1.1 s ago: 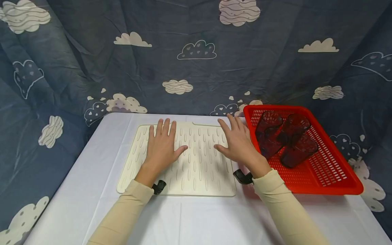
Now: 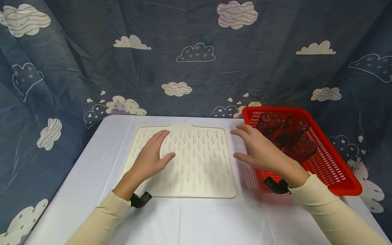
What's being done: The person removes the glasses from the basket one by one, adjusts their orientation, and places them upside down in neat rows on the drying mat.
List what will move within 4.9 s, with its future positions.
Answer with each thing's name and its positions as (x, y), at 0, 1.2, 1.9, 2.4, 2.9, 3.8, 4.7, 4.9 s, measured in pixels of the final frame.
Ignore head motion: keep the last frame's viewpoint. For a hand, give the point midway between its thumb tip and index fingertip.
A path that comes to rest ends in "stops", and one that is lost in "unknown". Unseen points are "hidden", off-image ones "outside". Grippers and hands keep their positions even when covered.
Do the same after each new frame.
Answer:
smoky blue drinking glass: (301, 150) (301, 150) (301, 150) (301, 150) (301, 150) (294, 153) (314, 136) (316, 134)
left hand: (177, 142) (152, 148) (141, 158) (139, 161) (140, 158) (145, 156) (150, 149) (153, 148)
right hand: (238, 144) (283, 137) (297, 136) (298, 138) (298, 142) (299, 142) (325, 123) (326, 121)

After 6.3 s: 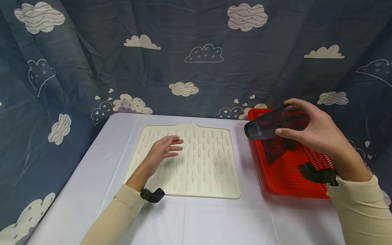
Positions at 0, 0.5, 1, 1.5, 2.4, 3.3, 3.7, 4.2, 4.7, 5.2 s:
smoky blue drinking glass: (276, 124) (265, 124) (255, 125) (238, 128) (218, 135) (209, 138) (206, 138) (203, 139) (201, 137) (199, 137)
left hand: (183, 138) (194, 137) (205, 138) (210, 137) (211, 142) (199, 143) (195, 141) (192, 139) (192, 136) (192, 132)
right hand: (284, 117) (274, 117) (264, 118) (247, 121) (229, 130) (223, 133) (221, 136) (220, 139) (218, 138) (216, 141)

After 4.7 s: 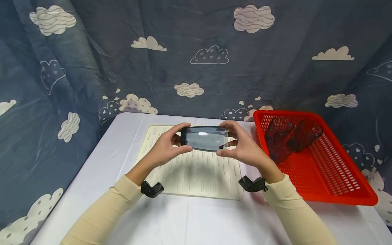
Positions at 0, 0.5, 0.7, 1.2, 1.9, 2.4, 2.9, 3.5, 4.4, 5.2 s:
smoky blue drinking glass: (206, 138) (204, 138) (203, 138) (202, 137) (181, 127) (166, 120) (158, 121) (158, 123) (157, 127) (157, 127)
left hand: (197, 137) (197, 133) (198, 133) (200, 129) (185, 119) (170, 113) (164, 113) (162, 115) stops
right hand: (223, 139) (220, 142) (218, 144) (216, 143) (221, 145) (232, 144) (243, 143) (260, 139) (274, 135) (276, 137)

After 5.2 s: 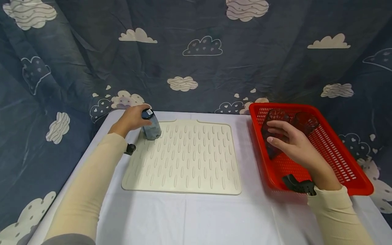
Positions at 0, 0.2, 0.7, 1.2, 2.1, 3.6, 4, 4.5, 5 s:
smoky blue drinking glass: (276, 145) (276, 145) (276, 145) (276, 145) (276, 145) (276, 145) (277, 142) (278, 144) (296, 133)
left hand: (157, 115) (157, 114) (158, 113) (167, 105) (193, 119) (192, 136) (190, 135) (188, 135) (189, 138)
right hand: (272, 131) (273, 131) (277, 135) (289, 138) (292, 134) (281, 135) (281, 135) (282, 137) (301, 121)

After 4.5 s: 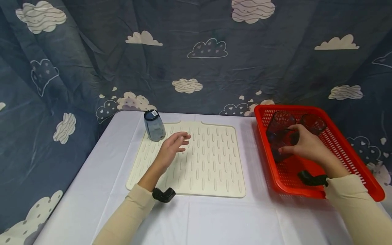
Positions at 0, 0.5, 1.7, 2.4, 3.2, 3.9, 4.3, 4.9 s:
smoky blue drinking glass: (285, 145) (304, 133) (302, 115) (275, 106) (245, 110) (214, 129) (207, 132) (207, 135)
left hand: (193, 136) (193, 139) (191, 143) (190, 145) (186, 142) (186, 137) (190, 136) (198, 138)
right hand: (289, 139) (308, 122) (311, 102) (286, 97) (259, 102) (227, 120) (219, 125) (218, 129)

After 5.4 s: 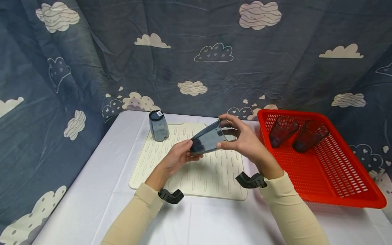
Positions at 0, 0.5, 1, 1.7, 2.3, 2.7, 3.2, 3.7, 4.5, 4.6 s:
smoky blue drinking glass: (211, 137) (210, 137) (207, 138) (206, 139) (206, 139) (207, 135) (207, 132) (209, 126) (196, 116) (193, 116)
left hand: (203, 142) (202, 139) (198, 139) (195, 138) (196, 134) (197, 130) (198, 126) (204, 116) (201, 108) (198, 108)
right hand: (223, 131) (224, 132) (221, 134) (223, 139) (222, 141) (223, 137) (223, 135) (225, 133) (224, 136) (224, 137)

